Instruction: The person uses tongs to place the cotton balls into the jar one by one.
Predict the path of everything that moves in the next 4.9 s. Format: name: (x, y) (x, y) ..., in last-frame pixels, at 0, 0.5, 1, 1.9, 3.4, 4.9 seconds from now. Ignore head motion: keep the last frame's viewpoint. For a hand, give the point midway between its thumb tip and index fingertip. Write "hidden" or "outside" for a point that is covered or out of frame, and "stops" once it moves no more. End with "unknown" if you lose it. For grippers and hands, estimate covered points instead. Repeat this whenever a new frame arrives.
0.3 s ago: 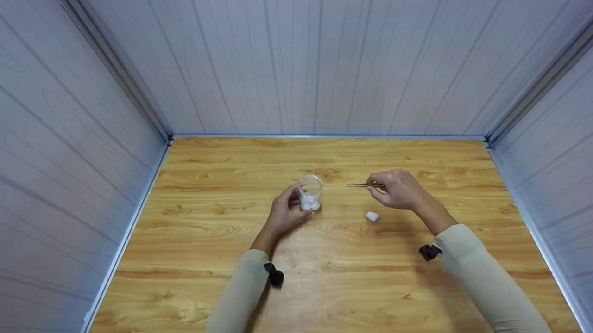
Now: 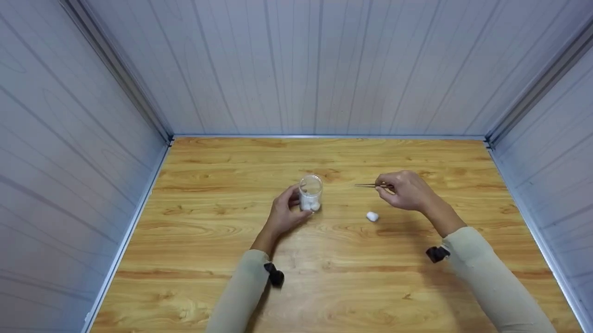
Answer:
metal tweezers: (371, 186) (380, 184) (384, 193) (383, 212) (383, 212) (386, 188)
white cotton ball: (372, 216) (372, 216) (372, 216) (372, 216) (372, 217) (372, 191)
right hand: (374, 187) (383, 186) (386, 194) (386, 212) (386, 213) (390, 191)

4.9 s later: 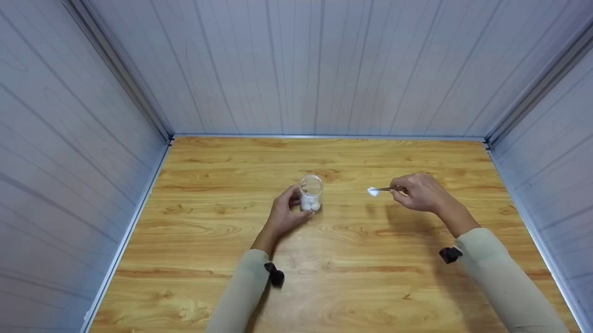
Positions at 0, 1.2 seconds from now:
metal tweezers: (386, 189) (364, 177)
white cotton ball: (372, 191) (350, 179)
right hand: (390, 191) (367, 179)

